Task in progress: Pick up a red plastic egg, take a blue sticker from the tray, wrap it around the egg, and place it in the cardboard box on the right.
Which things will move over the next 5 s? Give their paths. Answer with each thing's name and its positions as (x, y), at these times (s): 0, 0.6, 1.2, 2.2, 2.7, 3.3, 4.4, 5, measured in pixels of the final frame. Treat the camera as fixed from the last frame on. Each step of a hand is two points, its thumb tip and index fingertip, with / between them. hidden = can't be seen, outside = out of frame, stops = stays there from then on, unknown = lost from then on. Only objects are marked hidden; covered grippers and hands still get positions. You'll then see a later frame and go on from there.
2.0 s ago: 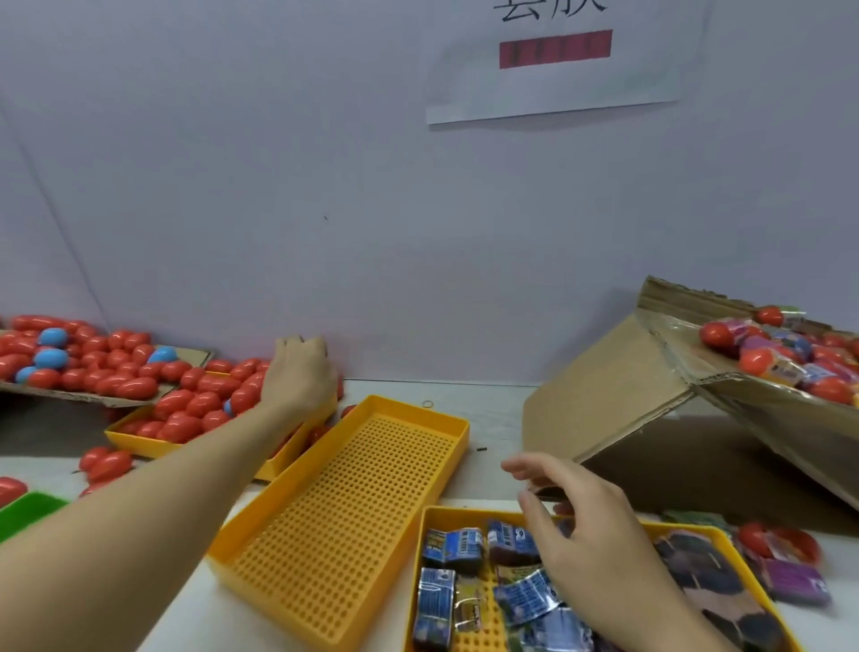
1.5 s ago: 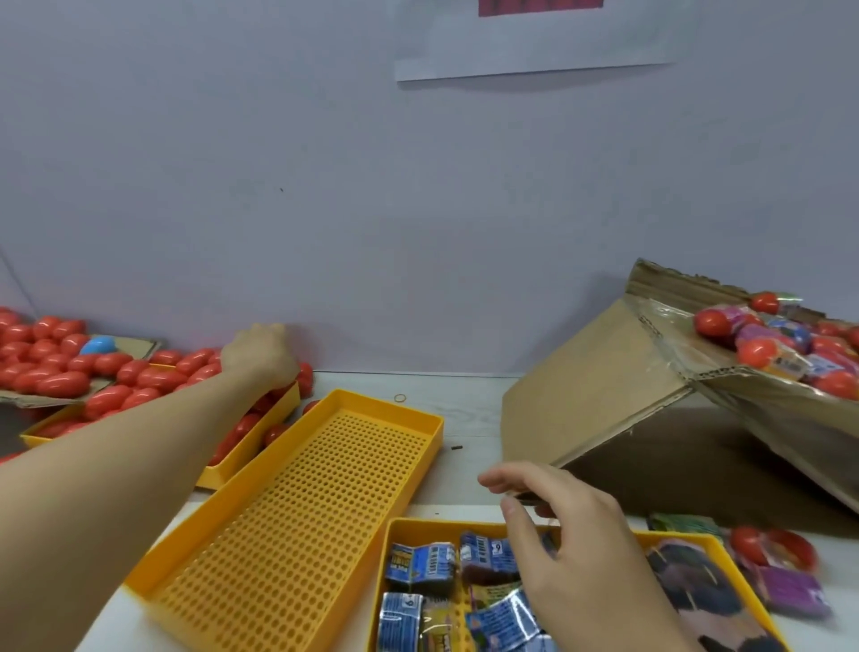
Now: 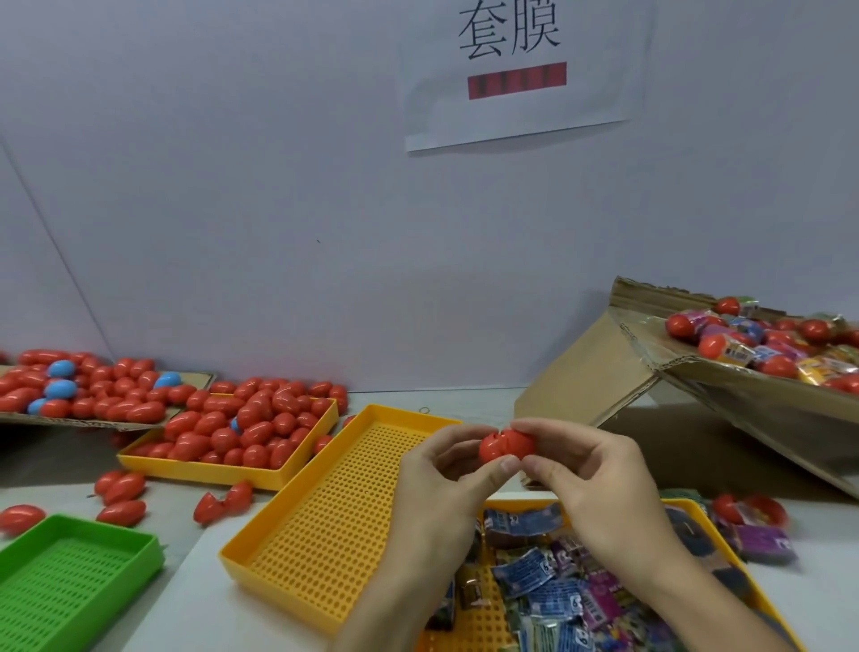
red plastic egg: (506, 448) (510, 449) (509, 454) (522, 466) (515, 459) (497, 453) (445, 451) (457, 457)
left hand: (528, 461)/(510, 432) (524, 471)/(510, 431) (522, 477)/(519, 427) (518, 477)/(527, 455) (515, 442)/(528, 427) (473, 432)/(512, 428) (453, 446)/(443, 432) (463, 449)/(455, 441)
right hand: (520, 458)/(512, 429) (521, 464)/(512, 432) (520, 469)/(509, 433) (497, 473)/(507, 424) (511, 467)/(501, 424) (507, 470)/(499, 420) (493, 551)/(504, 559) (495, 555)/(524, 551)

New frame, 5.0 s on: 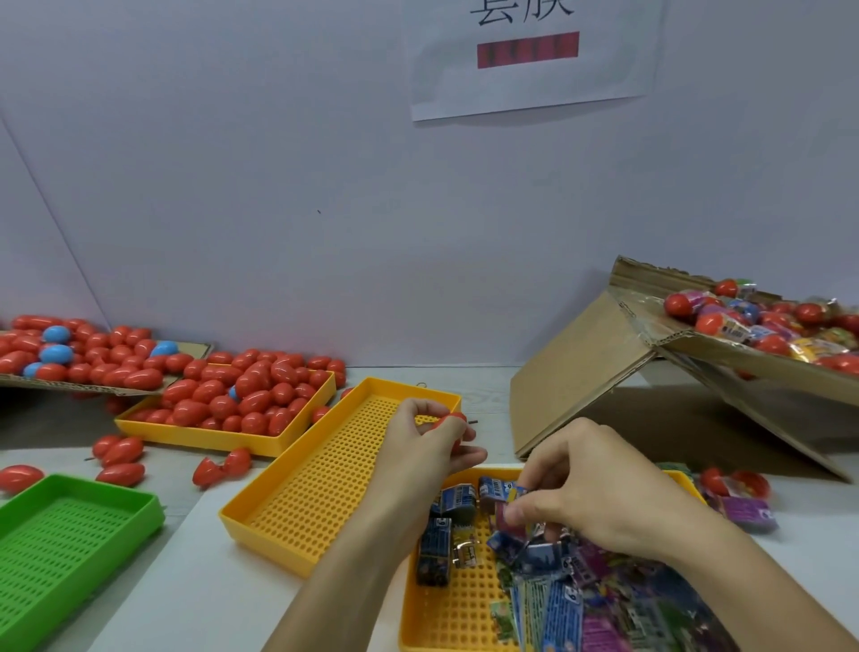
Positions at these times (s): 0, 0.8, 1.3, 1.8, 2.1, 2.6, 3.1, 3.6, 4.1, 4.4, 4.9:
red plastic egg: (455, 426) (457, 429) (458, 433) (475, 451) (471, 450) (469, 453) (467, 451) (467, 448) (467, 446) (462, 443) (486, 421)
blue sticker sleeve: (511, 538) (512, 529) (528, 514) (525, 451) (518, 443) (524, 462) (525, 441) (514, 442) (513, 441) (510, 447) (538, 412)
left hand: (461, 418)/(453, 410) (469, 423)/(462, 414) (473, 426)/(466, 418) (528, 443)/(535, 447) (523, 432)/(527, 463) (527, 438)/(532, 473) (512, 420)/(528, 426) (500, 439)/(511, 428) (512, 434)/(512, 437) (502, 433)/(508, 434) (497, 420)/(507, 407)
right hand: (490, 516)/(519, 514) (487, 551)/(520, 523) (522, 501)/(519, 509) (530, 442)/(518, 446) (531, 427)/(513, 434) (524, 430)/(504, 448) (524, 420)/(499, 438) (518, 411)/(503, 444) (522, 412)/(500, 428) (511, 433)/(493, 442) (546, 402)/(539, 398)

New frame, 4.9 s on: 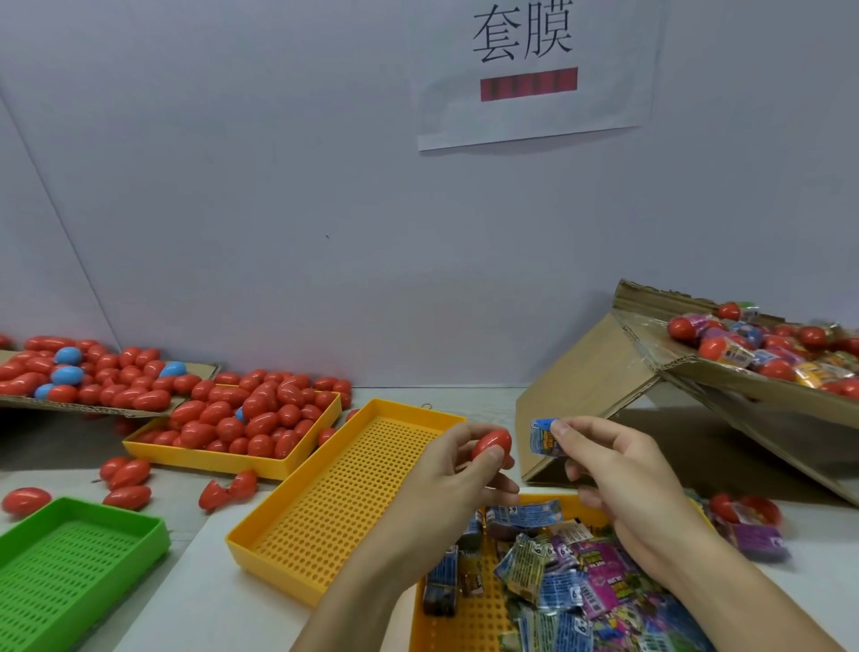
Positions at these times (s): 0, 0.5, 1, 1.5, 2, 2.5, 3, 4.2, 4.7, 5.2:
red plastic egg: (493, 446) (499, 454) (502, 459) (503, 453) (509, 466) (507, 466) (505, 467) (506, 464) (502, 456) (495, 442)
blue sticker sleeve: (544, 437) (539, 440) (526, 447) (520, 447) (530, 453) (525, 452) (523, 452) (525, 457) (519, 445) (512, 431)
left hand: (503, 445)/(513, 432) (514, 450)/(513, 436) (520, 477)/(508, 429) (524, 454)/(505, 421) (526, 478)/(508, 426) (525, 482)/(506, 425) (522, 484)/(505, 426) (528, 477)/(523, 446) (528, 458)/(523, 429) (515, 436)/(508, 421)
right hand: (551, 426)/(544, 423) (545, 426)/(541, 425) (531, 442)/(524, 438) (529, 447)/(523, 436) (540, 439)/(522, 437) (537, 440)/(517, 442) (538, 443)/(518, 446) (527, 447)/(520, 454) (532, 446)/(517, 439) (529, 445)/(524, 420)

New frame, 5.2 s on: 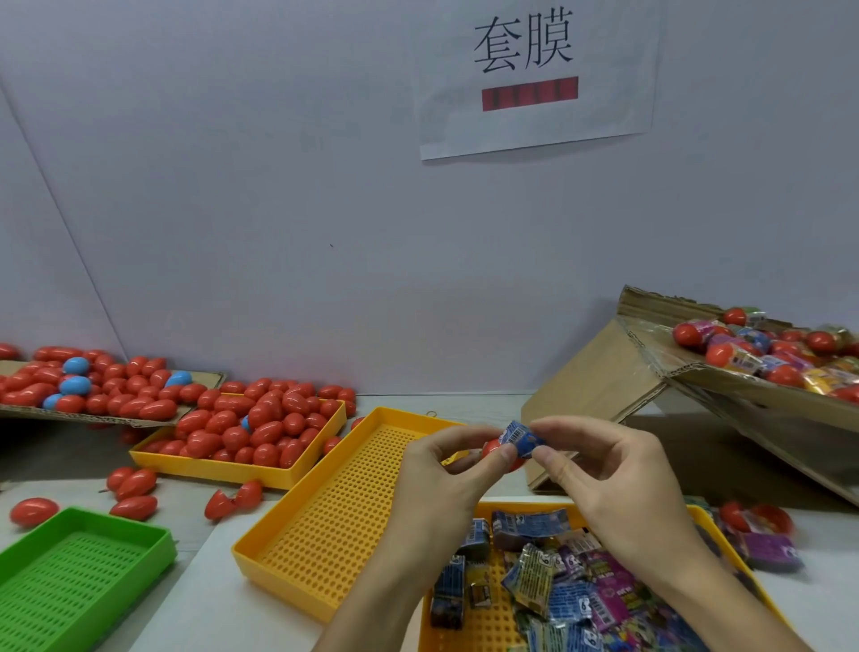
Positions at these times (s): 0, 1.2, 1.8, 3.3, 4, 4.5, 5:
red plastic egg: (501, 450) (509, 454) (521, 465) (517, 465) (521, 456) stops
blue sticker sleeve: (518, 440) (525, 444) (536, 456) (525, 452) stops
left hand: (521, 445)/(513, 429) (521, 446)/(516, 435) (534, 451)/(537, 440) (523, 432)/(543, 449) (535, 439)/(545, 483) (500, 426)/(550, 454) (496, 429)/(558, 464)
right hand: (535, 454)/(529, 428) (542, 446)/(528, 435) (549, 441)/(526, 441) (492, 484)/(508, 430) (504, 484)/(509, 433) (503, 484)/(502, 424) (505, 488)/(504, 428)

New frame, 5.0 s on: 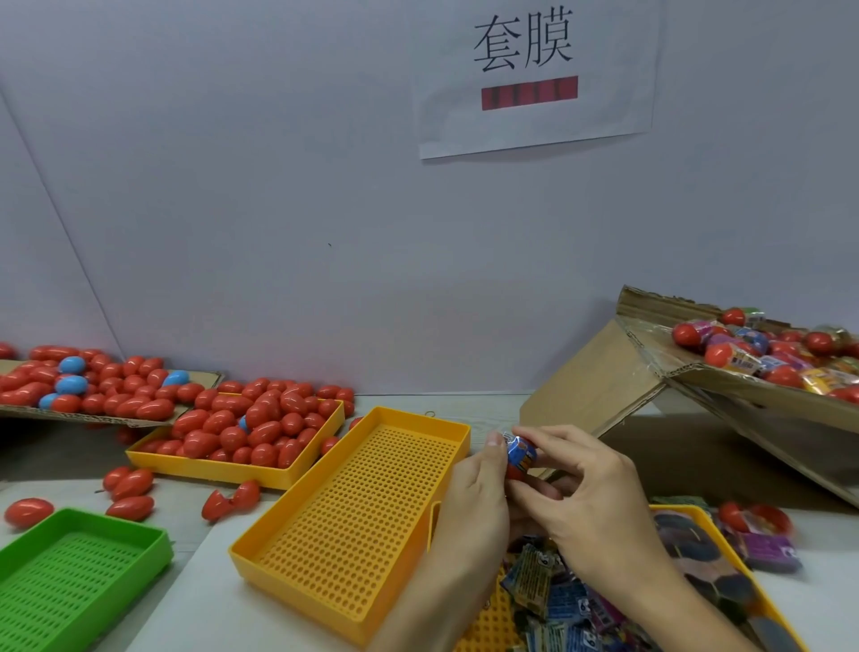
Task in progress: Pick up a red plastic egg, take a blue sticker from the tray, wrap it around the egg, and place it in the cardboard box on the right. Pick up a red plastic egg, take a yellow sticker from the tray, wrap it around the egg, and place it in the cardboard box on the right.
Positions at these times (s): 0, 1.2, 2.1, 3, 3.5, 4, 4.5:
red plastic egg: (518, 456) (512, 460) (520, 467) (576, 332) hidden hidden hidden
blue sticker sleeve: (518, 453) (510, 459) (520, 471) hidden hidden hidden hidden
left hand: (495, 429)/(558, 464) (484, 431)/(548, 460) (514, 438)/(551, 473) (595, 287)/(581, 321) (424, 392)/(430, 386) (336, 407)/(329, 406) (345, 379)/(335, 394)
right hand: (505, 488)/(504, 428) (499, 493)/(502, 431) (502, 496)/(494, 441) (524, 458)/(515, 431) (516, 478)/(499, 470) (514, 487)/(493, 485) (521, 474)/(499, 471)

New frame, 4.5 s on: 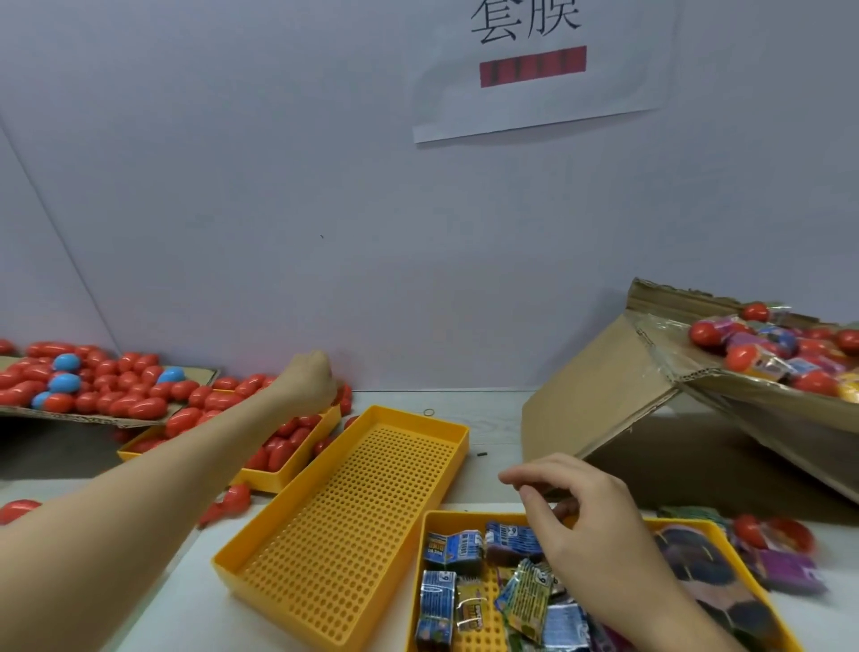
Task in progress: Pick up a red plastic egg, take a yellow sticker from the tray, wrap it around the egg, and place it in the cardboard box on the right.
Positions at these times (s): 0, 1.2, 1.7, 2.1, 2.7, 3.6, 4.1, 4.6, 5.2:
red plastic egg: hidden (513, 449) (455, 434) (460, 453) (466, 458) (464, 478) (468, 485) (462, 479) (469, 484)
yellow sticker sleeve: (526, 600) (526, 600) (526, 600) (514, 597) (516, 590) (528, 464) (530, 471) (531, 474) (524, 482)
left hand: (338, 378)/(328, 393) (515, 457)/(518, 426) (446, 434)/(469, 423) (448, 444)/(453, 432) (460, 453)/(456, 433) (518, 457)/(520, 488) (520, 456)/(525, 498) (517, 446)/(524, 455) (512, 465)/(525, 469)
right hand: (519, 485)/(494, 482) (537, 450)/(517, 442) (520, 473)/(512, 503) (498, 628)/(515, 599) (504, 599)/(520, 594) (540, 452)/(528, 455) (546, 443)/(521, 464) (535, 456)/(515, 478) (523, 463)/(501, 497)

